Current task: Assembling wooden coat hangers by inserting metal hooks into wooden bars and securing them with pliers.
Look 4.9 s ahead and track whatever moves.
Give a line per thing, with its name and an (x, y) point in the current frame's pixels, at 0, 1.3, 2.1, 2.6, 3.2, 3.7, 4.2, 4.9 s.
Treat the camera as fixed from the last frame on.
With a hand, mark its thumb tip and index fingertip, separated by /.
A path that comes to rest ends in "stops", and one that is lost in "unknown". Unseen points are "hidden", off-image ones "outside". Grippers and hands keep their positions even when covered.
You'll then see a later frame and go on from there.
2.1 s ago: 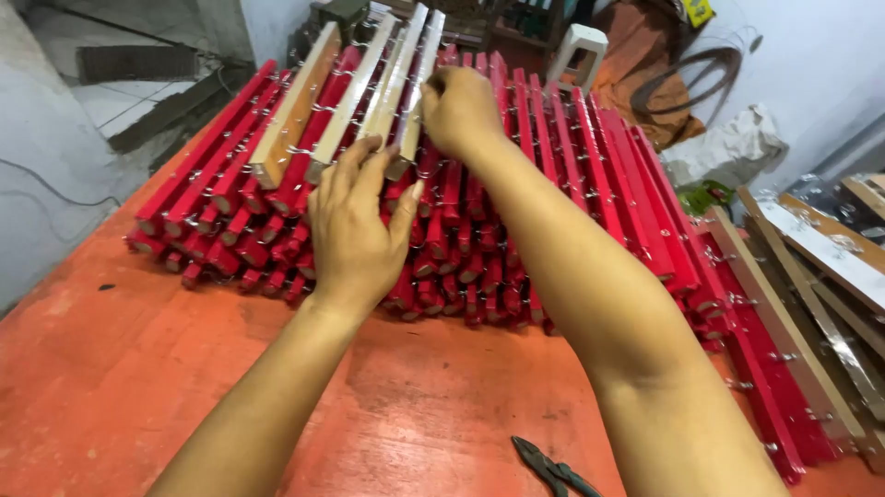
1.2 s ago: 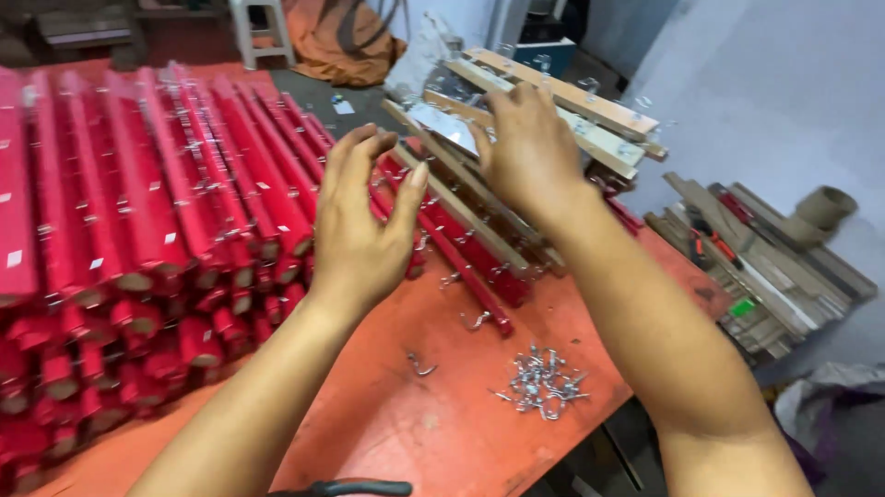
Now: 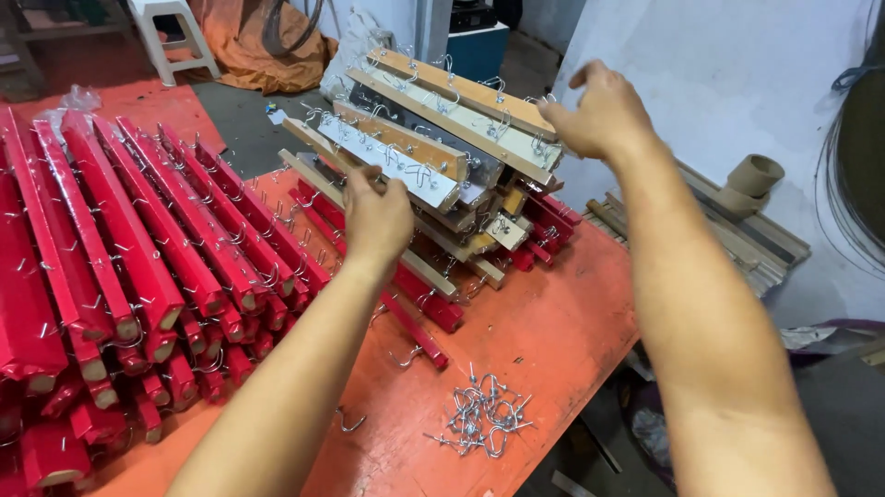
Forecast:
light brown wooden bar with metal hooks: (463, 91) (465, 83) (465, 49) (137, 217) outside outside outside outside
left hand: (396, 186)/(381, 172) (486, 168)/(477, 152) (453, 170)/(442, 147) (192, 256)/(223, 225) outside outside outside outside
right hand: (549, 109)/(575, 91) (533, 123)/(557, 112) (560, 111)/(582, 101) (439, 302)/(441, 352) outside outside outside outside

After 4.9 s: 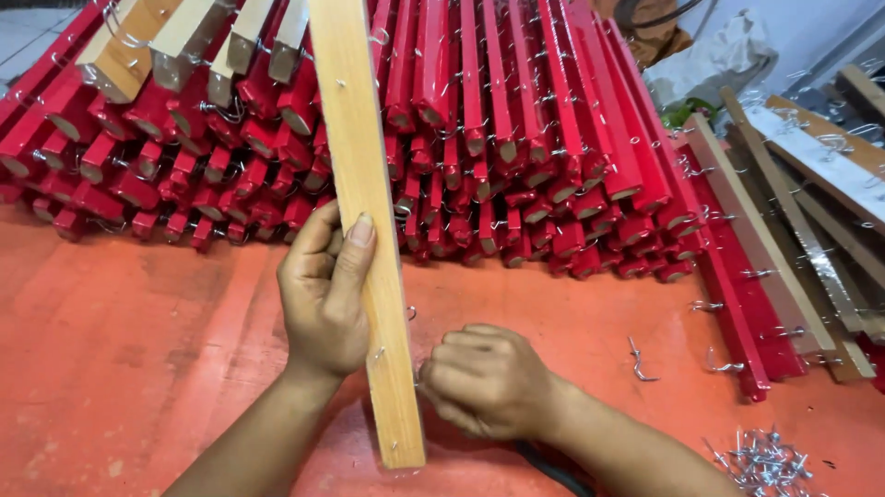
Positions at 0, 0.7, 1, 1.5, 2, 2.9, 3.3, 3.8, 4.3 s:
left hand: (365, 226)/(379, 210) (372, 229)/(388, 225) (365, 231)/(373, 208) (370, 229)/(390, 228) (367, 237)/(367, 205) (365, 230)/(380, 215) (369, 234)/(382, 225) (356, 229)/(375, 238) (365, 232)/(379, 225)
right hand: (430, 389)/(434, 383) (432, 378)/(434, 379) (431, 365)/(441, 387) (423, 394)/(433, 381) (432, 352)/(455, 386) (426, 360)/(455, 402) (432, 358)/(453, 392) (439, 388)/(430, 368) (431, 356)/(459, 386)

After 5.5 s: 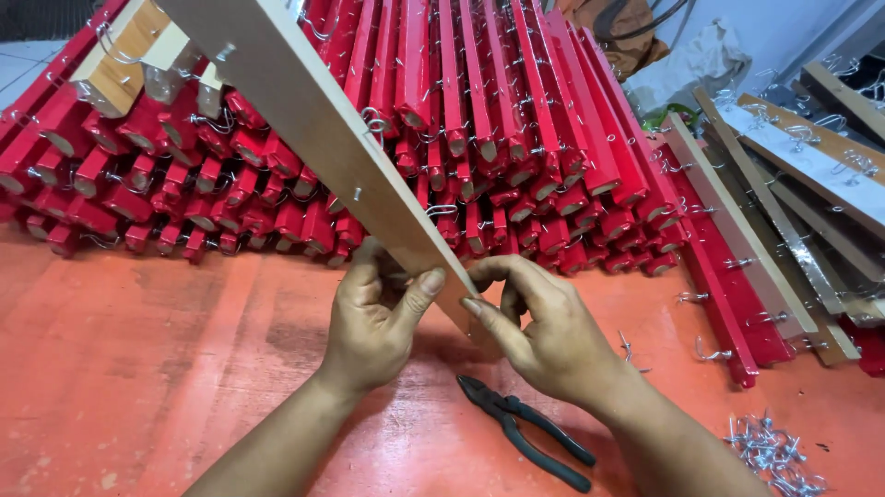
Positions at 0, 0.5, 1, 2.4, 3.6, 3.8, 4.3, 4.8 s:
light brown wooden bar with metal hooks: (353, 173) (359, 206) (365, 269) outside outside outside outside outside
pliers with dark teal handles: (523, 425) (523, 425) (523, 425) (523, 425) (523, 425) (523, 425) (519, 416) (607, 436)
left hand: (437, 276)/(423, 256) (441, 283)/(444, 251) (441, 291)/(440, 253) (492, 359)/(508, 337) (593, 348)/(522, 377) (563, 346)/(520, 372) (543, 356)/(530, 370) (554, 382)/(537, 399)
right hand: (468, 306)/(471, 278) (498, 293)/(488, 270) (562, 289)/(554, 300) outside outside outside (519, 447)/(535, 417) (624, 458)/(601, 475)

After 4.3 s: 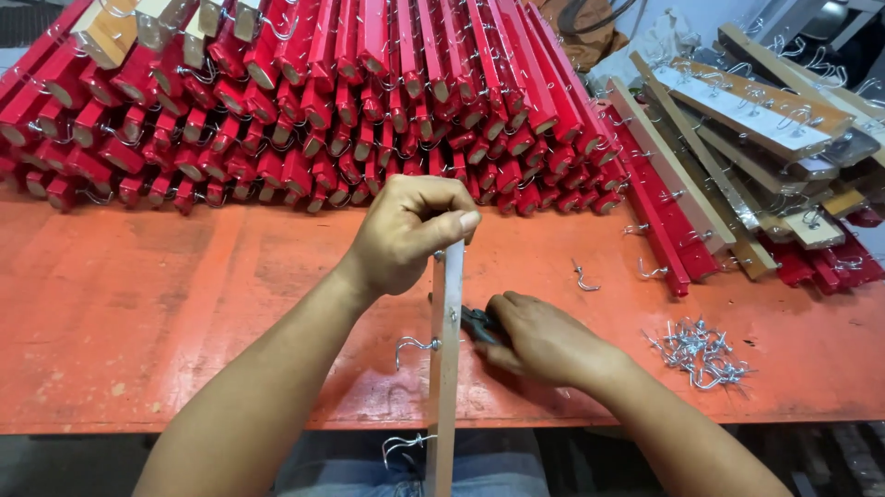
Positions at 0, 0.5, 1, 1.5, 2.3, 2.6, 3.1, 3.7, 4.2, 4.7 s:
light brown wooden bar with metal hooks: (444, 362) (452, 355) (466, 343) (457, 338) (437, 337) (456, 339) (454, 342) (433, 355) (433, 363) (443, 364)
pliers with dark teal handles: (484, 327) (544, 300) (552, 287) (541, 290) (465, 335) (487, 334) (486, 345) (469, 353) (526, 365) (524, 363)
left hand: (479, 218)/(473, 240) (483, 223)/(475, 249) (487, 235)/(480, 252) (477, 223)/(468, 245) (426, 150)/(460, 205) (408, 218)/(417, 159) (419, 324)/(427, 307) (414, 241)/(437, 288) (449, 304)/(452, 279) (465, 313)/(460, 285)
right hand: (484, 350)/(498, 327) (555, 309)/(541, 333) (568, 293)/(559, 320) (542, 266)/(569, 329) (445, 369)/(445, 352) (462, 359)/(458, 337) (458, 368)/(452, 344) (438, 392)/(436, 357) (537, 374)/(535, 396) (529, 366)/(542, 396)

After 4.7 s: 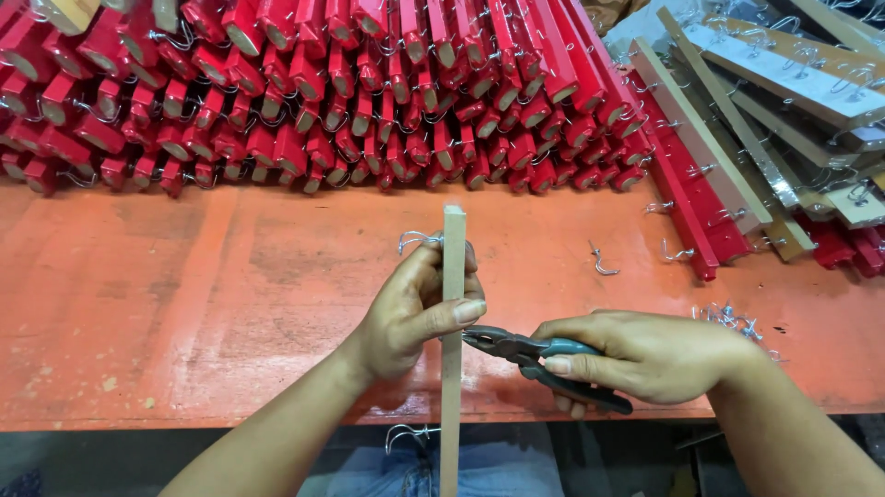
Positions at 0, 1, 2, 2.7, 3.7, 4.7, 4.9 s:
light brown wooden bar with metal hooks: (451, 362) (397, 316) (454, 242) (436, 231) (407, 240) stops
pliers with dark teal handles: (539, 360) (447, 367) (491, 277) (481, 267) (461, 278) (510, 304) (510, 301)
left hand: (475, 307)/(469, 274) (364, 159)/(383, 221) (429, 216)/(460, 195) (445, 244)/(453, 182) (389, 232)/(418, 187) (439, 270)/(439, 184) (445, 274)/(444, 189)
right hand: (546, 365)/(559, 396) (439, 381)/(428, 396) (458, 322)/(447, 296) (446, 324)/(438, 306) (416, 333)/(419, 297) (527, 305)/(512, 330) (521, 303)/(514, 330)

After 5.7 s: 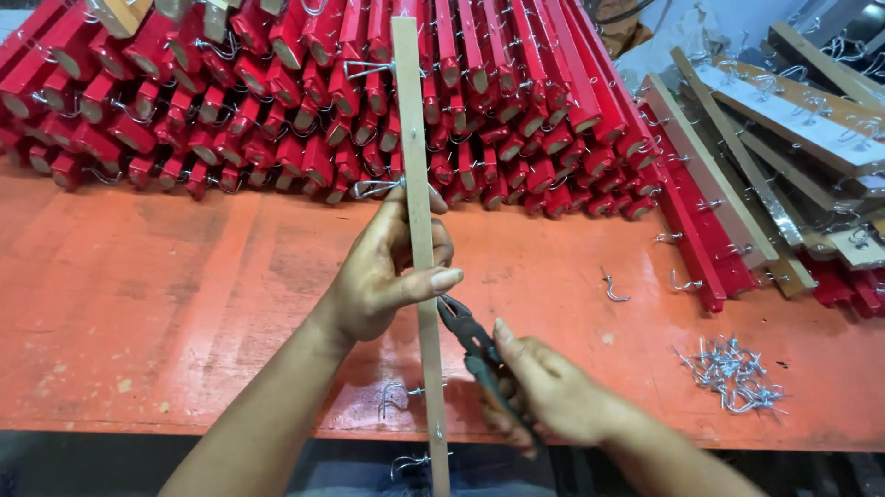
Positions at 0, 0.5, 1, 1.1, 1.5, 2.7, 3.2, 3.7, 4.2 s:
light brown wooden bar with metal hooks: (423, 262) (419, 260) (534, 331) (559, 336) (597, 302) (466, 408) (460, 400) (474, 401) (482, 395)
pliers with dark teal handles: (484, 362) (493, 321) (591, 301) (617, 290) (623, 253) (500, 414) (497, 408) (506, 415) (513, 410)
left hand: (454, 273)/(444, 220) (403, 165)/(419, 180) (429, 231)/(428, 239) (430, 259)/(427, 277) (437, 399)/(466, 420) (409, 396)/(413, 413) (429, 423)/(406, 436) (437, 430)/(420, 446) (434, 415)/(441, 378)
right hand: (495, 328)/(495, 404) (489, 349)/(477, 334) (541, 402)/(544, 284) (582, 393)/(556, 292) (604, 349)/(555, 282) (449, 488)/(439, 427) (447, 474)/(442, 421) (450, 476)/(456, 429) (458, 469)/(460, 422)

